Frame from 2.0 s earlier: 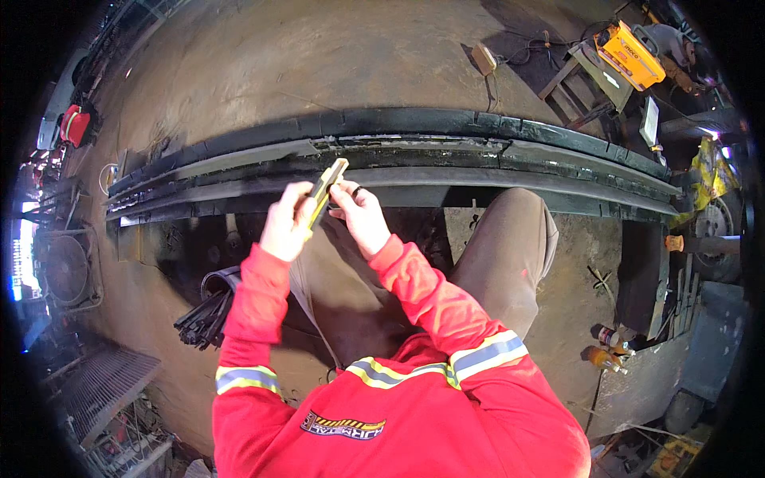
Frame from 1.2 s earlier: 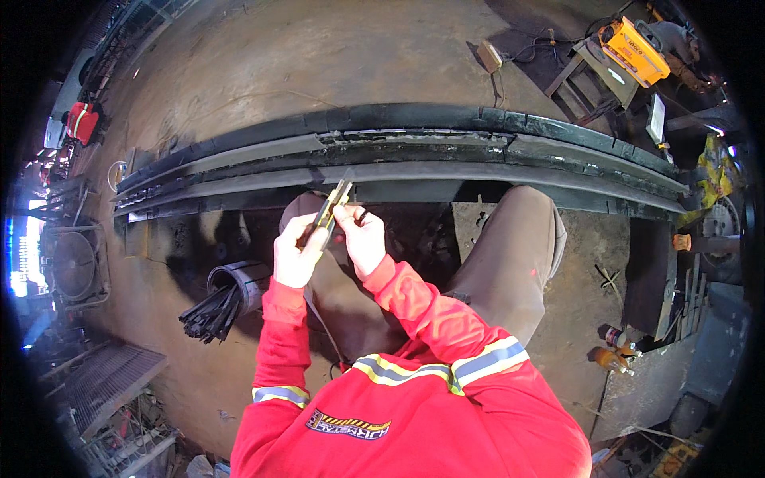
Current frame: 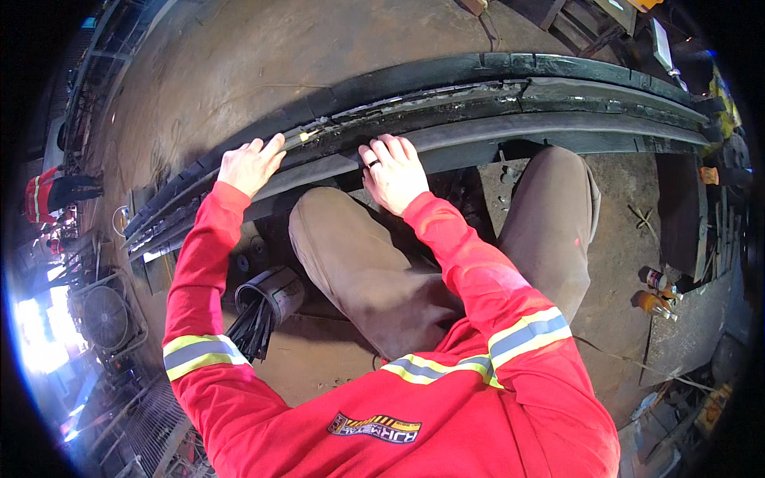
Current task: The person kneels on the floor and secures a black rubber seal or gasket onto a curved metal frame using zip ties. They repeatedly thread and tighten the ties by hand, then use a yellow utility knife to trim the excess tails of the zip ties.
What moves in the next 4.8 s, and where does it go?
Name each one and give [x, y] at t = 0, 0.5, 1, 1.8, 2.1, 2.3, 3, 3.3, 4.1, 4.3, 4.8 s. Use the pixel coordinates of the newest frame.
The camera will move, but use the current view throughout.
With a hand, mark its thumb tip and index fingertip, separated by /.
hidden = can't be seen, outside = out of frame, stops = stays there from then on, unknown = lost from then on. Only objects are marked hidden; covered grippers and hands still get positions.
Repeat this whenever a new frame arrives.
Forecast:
yellow and black utility knife: [287, 143] [295, 142] [283, 150] [286, 147] [289, 144] [291, 143] [285, 142] [288, 144] [278, 178] [279, 185] [275, 177]
left hand: [280, 155]/[277, 138] [292, 154]/[283, 139] [278, 163]/[268, 151] [282, 158]/[269, 150] [285, 155]/[271, 145] [288, 153]/[276, 142] [284, 148]/[274, 151] [288, 153]/[269, 148] [278, 188]/[267, 176] [278, 197]/[266, 181] [265, 183]/[258, 180]
right hand: [370, 171]/[366, 149] [369, 172]/[365, 147] [371, 174]/[365, 149] [370, 175]/[366, 149] [368, 173]/[365, 150] [367, 172]/[365, 149] [369, 176]/[360, 150] [367, 175]/[364, 151] [336, 155]/[355, 150] [332, 136]/[349, 142] [360, 152]/[367, 152]

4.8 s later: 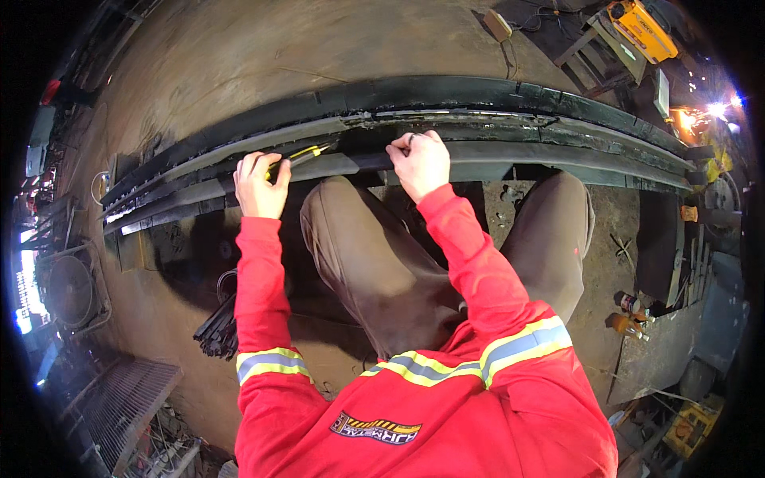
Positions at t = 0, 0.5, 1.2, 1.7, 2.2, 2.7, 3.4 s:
left hand: [284, 163]/[277, 159] [358, 125]/[353, 128] [374, 126]/[363, 131] [454, 227]/[452, 210] [446, 203]/[439, 197] [454, 195]/[444, 191] [460, 199]/[450, 196]
right hand: [391, 150]/[397, 151] [432, 230]/[432, 213] [428, 229]/[429, 220] [424, 123]/[423, 111] [366, 120]/[371, 111] [376, 116]/[382, 116] [383, 120]/[387, 114]

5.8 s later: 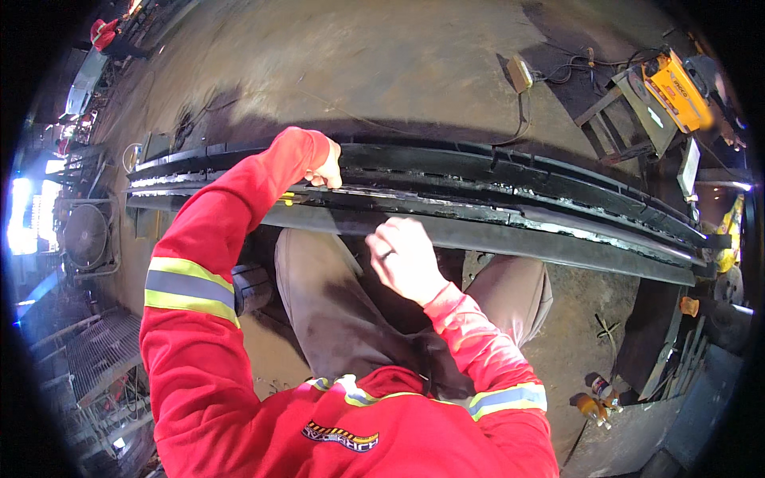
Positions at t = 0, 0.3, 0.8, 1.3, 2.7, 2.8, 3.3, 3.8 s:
long metal rail with black rubber seal: [418, 201] [401, 200] [383, 204] [377, 205] [379, 207] [380, 207] [400, 215] [400, 215]
left hand: [332, 188]/[318, 184] [334, 191]/[319, 189] [275, 207]/[270, 206] [276, 215]/[271, 196] [281, 223]/[296, 197] [282, 219]/[297, 194] [288, 228]/[302, 197] [292, 223]/[306, 195]
right hand: [377, 253]/[375, 240] [405, 214]/[408, 190] [390, 217]/[394, 195] [342, 203]/[335, 182] [381, 211]/[377, 194] [380, 211]/[376, 195] [351, 241]/[347, 222] [337, 268]/[332, 257]

